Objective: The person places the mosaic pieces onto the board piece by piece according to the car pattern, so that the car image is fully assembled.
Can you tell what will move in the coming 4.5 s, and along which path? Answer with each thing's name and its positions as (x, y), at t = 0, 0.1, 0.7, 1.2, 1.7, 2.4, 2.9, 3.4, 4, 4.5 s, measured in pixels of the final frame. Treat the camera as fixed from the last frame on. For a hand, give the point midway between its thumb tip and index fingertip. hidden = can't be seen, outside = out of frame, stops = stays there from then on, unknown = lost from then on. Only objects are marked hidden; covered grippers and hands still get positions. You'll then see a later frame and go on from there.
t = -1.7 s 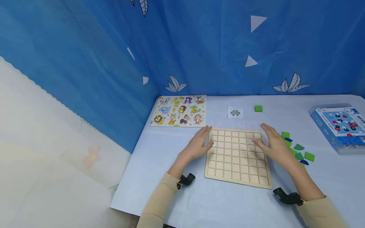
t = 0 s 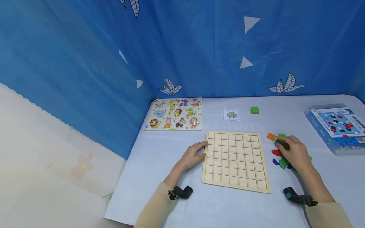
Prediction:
dark green quarter-circle piece: (278, 142) (278, 142) (277, 143) (274, 137) (247, 136) (224, 143) (224, 147) stops
right hand: (280, 143) (280, 142) (281, 143) (279, 138) (251, 136) (227, 143) (225, 147) (226, 149) (226, 149) (235, 137)

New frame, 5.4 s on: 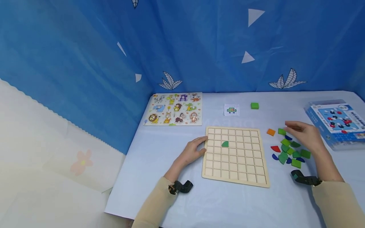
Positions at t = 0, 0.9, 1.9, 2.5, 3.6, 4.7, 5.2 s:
light green square piece: (282, 131) (281, 131) (257, 127) (236, 134) (232, 144) stops
right hand: (287, 125) (285, 132) (260, 128) (238, 135) (234, 145) (268, 134) (300, 137)

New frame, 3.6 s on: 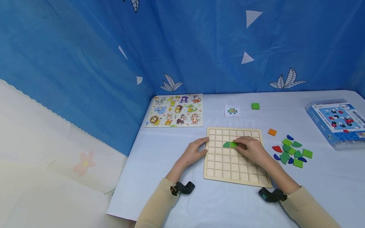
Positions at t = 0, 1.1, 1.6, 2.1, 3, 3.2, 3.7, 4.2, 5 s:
dark green quarter-circle piece: (297, 144) (297, 144) (297, 144) (296, 144) (295, 142) (293, 142) (292, 140) (292, 137) (244, 141)
right hand: (235, 146) (269, 134) (301, 137) (300, 146) (293, 143) (292, 142) (294, 141) (293, 137) (244, 141)

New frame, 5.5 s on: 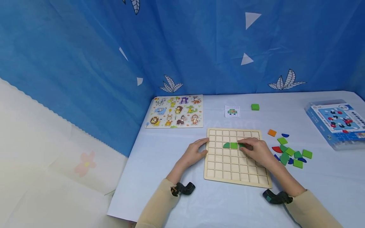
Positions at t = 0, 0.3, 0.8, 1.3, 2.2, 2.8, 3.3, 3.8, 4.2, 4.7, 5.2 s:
dark green quarter-circle piece: (283, 148) (283, 148) (283, 148) (283, 148) (282, 146) (280, 146) (279, 145) (277, 146) (270, 135) (235, 139) (220, 147)
right hand: (240, 146) (240, 146) (246, 142) (286, 141) (284, 148) (282, 148) (281, 147) (281, 147) (272, 138) (237, 141) (221, 149)

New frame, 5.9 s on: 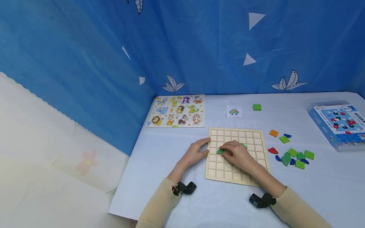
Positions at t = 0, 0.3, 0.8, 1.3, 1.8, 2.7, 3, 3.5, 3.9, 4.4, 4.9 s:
light green square piece: (284, 139) (284, 139) (284, 139) (284, 139) (283, 139) (283, 139) (282, 137) (265, 134) (240, 139) (228, 148) (228, 150)
right hand: (221, 152) (221, 152) (227, 149) (284, 136) (286, 141) (287, 140) (286, 138) (267, 135) (242, 140) (229, 149) (229, 152)

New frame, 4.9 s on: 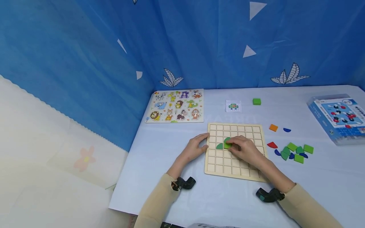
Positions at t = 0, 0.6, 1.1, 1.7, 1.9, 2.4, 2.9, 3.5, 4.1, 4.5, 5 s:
orange square piece: (273, 127) (273, 127) (273, 127) (273, 127) (273, 128) (273, 128) (270, 127) (236, 141) (235, 146) stops
right hand: (228, 147) (231, 144) (273, 126) (282, 129) (281, 130) (278, 130) (275, 128) (240, 142) (238, 147) stops

